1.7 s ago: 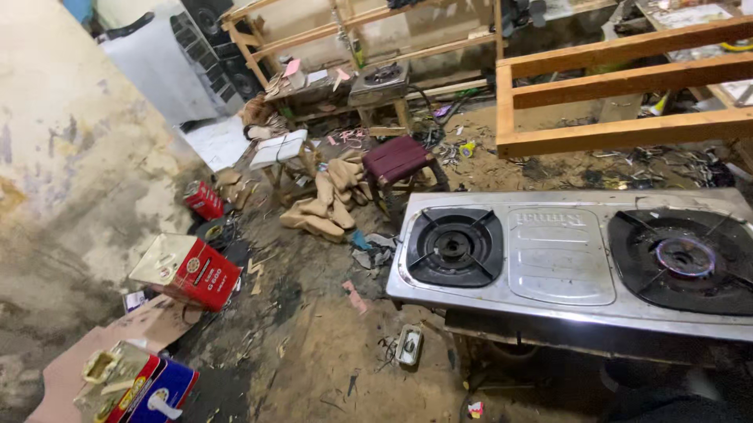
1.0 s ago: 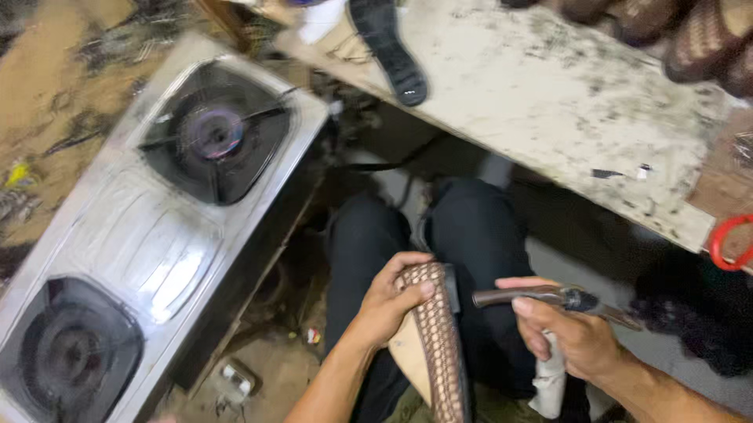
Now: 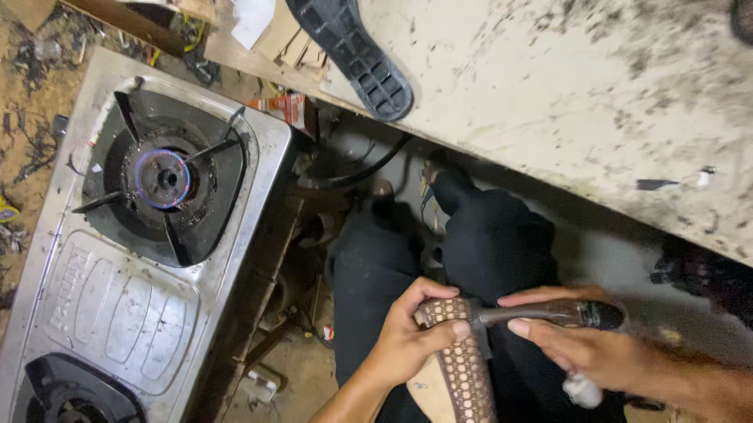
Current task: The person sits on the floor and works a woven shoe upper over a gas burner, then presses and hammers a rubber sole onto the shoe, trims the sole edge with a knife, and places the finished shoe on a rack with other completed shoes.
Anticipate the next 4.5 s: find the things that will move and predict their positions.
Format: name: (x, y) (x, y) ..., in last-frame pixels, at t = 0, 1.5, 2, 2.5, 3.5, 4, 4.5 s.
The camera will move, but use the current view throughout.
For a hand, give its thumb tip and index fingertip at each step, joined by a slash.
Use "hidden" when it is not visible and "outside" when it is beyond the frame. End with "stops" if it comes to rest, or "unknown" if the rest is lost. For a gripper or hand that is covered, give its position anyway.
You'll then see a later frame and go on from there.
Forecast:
brown woven shoe on a wooden last: (456, 362) (446, 257) (392, 194) (405, 404) hidden hidden (441, 283)
left hand: (461, 326)/(452, 297) (449, 254)/(440, 234) (411, 207)/(412, 182) (416, 414)/(415, 352) (424, 282)/(437, 256) (381, 290)/(390, 269) (439, 301)/(456, 291)

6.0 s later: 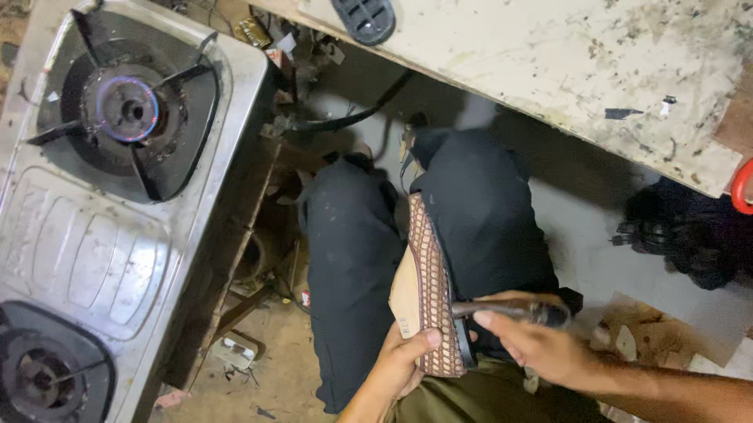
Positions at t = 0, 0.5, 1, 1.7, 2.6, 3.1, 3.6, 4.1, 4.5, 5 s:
brown woven shoe on a wooden last: (426, 288) (423, 291) (397, 230) (405, 213) (418, 215) (441, 212) (448, 213) (433, 193) (427, 192) (425, 188)
hammer with white wrapped handle: (532, 317) (514, 330) (473, 294) (549, 230) (616, 291) (608, 233) outside (549, 224) (517, 229) (636, 328)
left hand: (435, 333)/(447, 309) (412, 341)/(428, 300) (370, 288)/(345, 246) (361, 231)/(353, 205) (362, 245)/(352, 220) (436, 252)/(426, 165) (434, 260)/(426, 174) (425, 240)/(429, 153) (420, 239)/(425, 151) (415, 234)/(419, 142)
right hand: (482, 320)/(500, 350) (505, 362)/(497, 324) (473, 318)/(462, 274) (496, 262)/(499, 236) (532, 301)/(525, 250) (560, 273)/(557, 244) (689, 301)/(681, 235) (559, 253)/(562, 234) (508, 272)/(522, 252) (551, 332)/(551, 294)

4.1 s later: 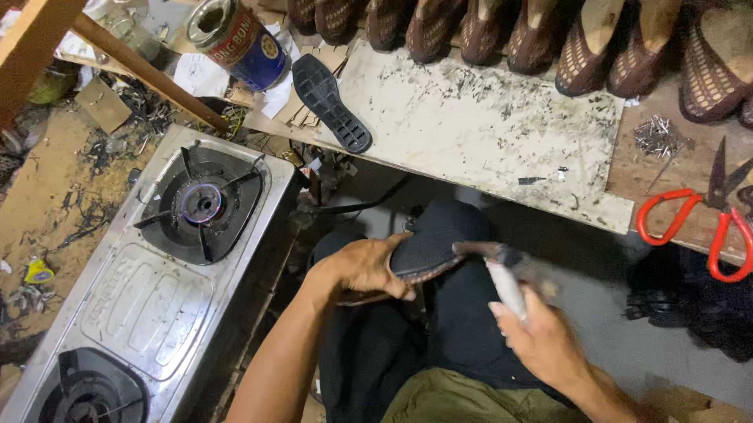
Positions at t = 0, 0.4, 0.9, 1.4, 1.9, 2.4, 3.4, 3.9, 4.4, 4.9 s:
brown woven shoe on a wooden last: (412, 261) (408, 261) (407, 259) (397, 254) (399, 249) (398, 248) (382, 245) (386, 253) (393, 277) (383, 258)
hammer with white wrapped handle: (506, 280) (493, 294) (571, 356) (464, 294) (470, 284) (525, 334) (461, 344) (395, 306) (522, 298) (472, 262)
left hand: (405, 298)/(409, 232) (402, 297)/(406, 231) (399, 295)/(402, 225) (368, 296)/(361, 240) (366, 291)/(367, 240) (367, 291)/(366, 238) (357, 285)/(334, 248) (363, 296)/(333, 252) (370, 341)/(347, 295) (367, 294)/(346, 240)
right hand: (517, 304)/(519, 288) (492, 334)/(503, 316) (511, 369)/(505, 333) (469, 313)/(473, 282) (484, 326)/(482, 297) (488, 361)/(473, 324) (447, 359)/(420, 312) (402, 321)/(399, 285) (513, 324)/(516, 302) (473, 298)/(477, 269)

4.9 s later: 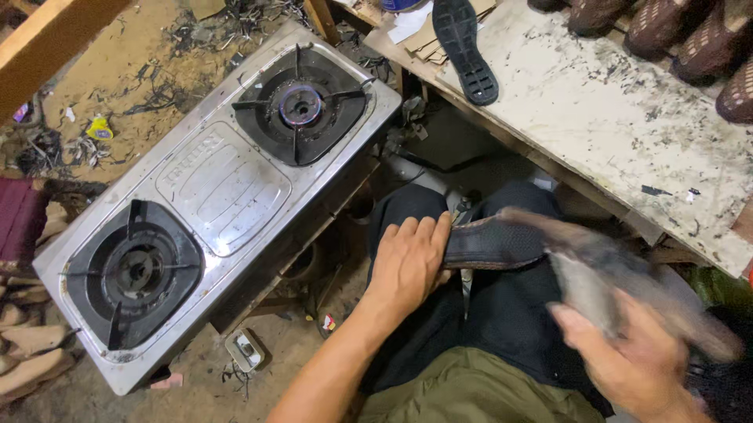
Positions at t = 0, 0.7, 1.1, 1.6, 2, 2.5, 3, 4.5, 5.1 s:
brown woven shoe on a wooden last: (480, 244) (492, 254) (495, 255) (474, 286) (481, 301) (516, 310) (457, 322) (457, 332) (503, 310)
hammer with white wrapped handle: (586, 282) (655, 367) (623, 320) (722, 229) (716, 220) (721, 234) stops
left hand: (447, 274)/(447, 213) (438, 270)/(452, 229) (440, 272)/(456, 226) (448, 314)/(444, 259) (449, 326)/(451, 281) (491, 347)/(492, 296) (409, 274)/(422, 249) (417, 255)/(434, 247) (450, 252)/(451, 245)
right hand: (566, 318)/(579, 289) (581, 347)/(580, 336) (569, 337)/(569, 327) (694, 256)/(732, 237) (704, 262)/(745, 233) (513, 380)/(556, 295) (478, 346)/(484, 305) outside/(478, 341) (559, 307)/(514, 288)

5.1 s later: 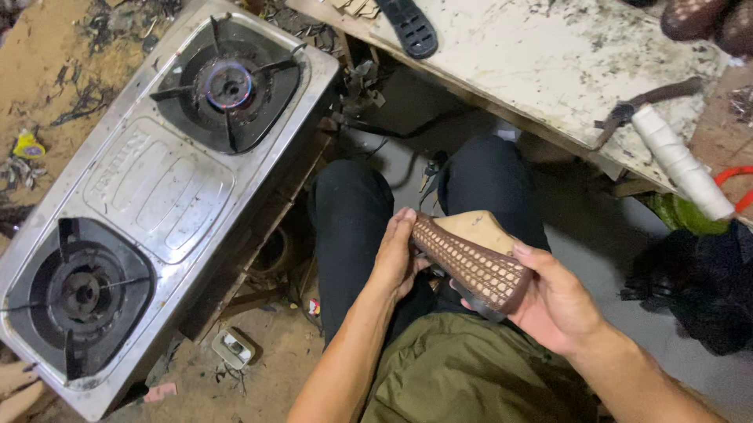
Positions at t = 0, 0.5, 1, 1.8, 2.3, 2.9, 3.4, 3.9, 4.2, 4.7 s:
brown woven shoe on a wooden last: (468, 258) (458, 245) outside outside outside outside stops
brown woven shoe on a wooden last: hidden hidden outside outside outside outside (384, 173) outside (155, 71) (190, 63)
left hand: (410, 210)/(413, 203) (394, 196)/(387, 172) (399, 178)/(399, 171) (399, 149)/(398, 151) (401, 150)/(399, 156) (399, 166)/(396, 165) (392, 181)/(391, 164) outside (148, 95)/(112, 81) (180, 84)/(151, 81)
right hand: (519, 245)/(475, 235) (502, 262)/(483, 216) outside unknown

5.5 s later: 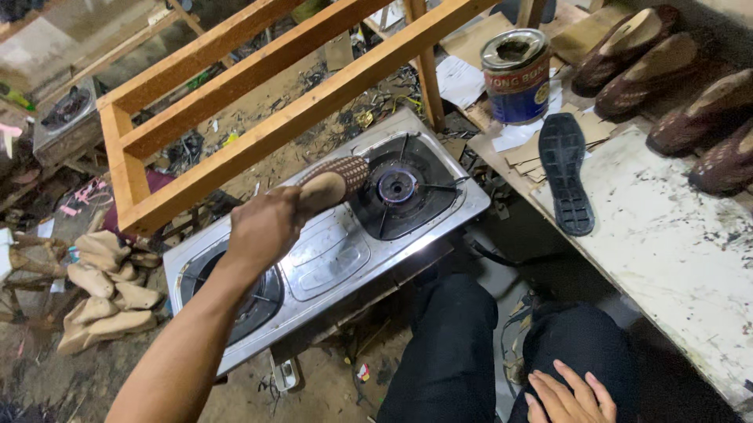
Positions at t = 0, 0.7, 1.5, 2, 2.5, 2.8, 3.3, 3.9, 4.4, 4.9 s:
brown woven shoe on a wooden last: (326, 188) (496, 409) (491, 405) (491, 405) (491, 405) (491, 405) (491, 405) outside outside outside
black rubber sole: (566, 173) (572, 161) (484, 155) (325, 194) (380, 171) (442, 164) (332, 216) (701, 403) outside outside
left hand: (306, 214)/(299, 197) (502, 418)/(514, 392) (479, 342)/(489, 338) (479, 339)/(487, 336) (481, 343)/(489, 340) (482, 338)/(491, 335) (476, 340)/(484, 336) outside (495, 416)/(522, 379) outside/(522, 391)
right hand: (525, 391)/(528, 372) (551, 193)/(595, 162) (501, 184)/(513, 175) (339, 198)/(346, 191) (388, 183)/(400, 175) (445, 175)/(460, 164) (357, 238)/(353, 188) (717, 402)/(705, 376) outside outside

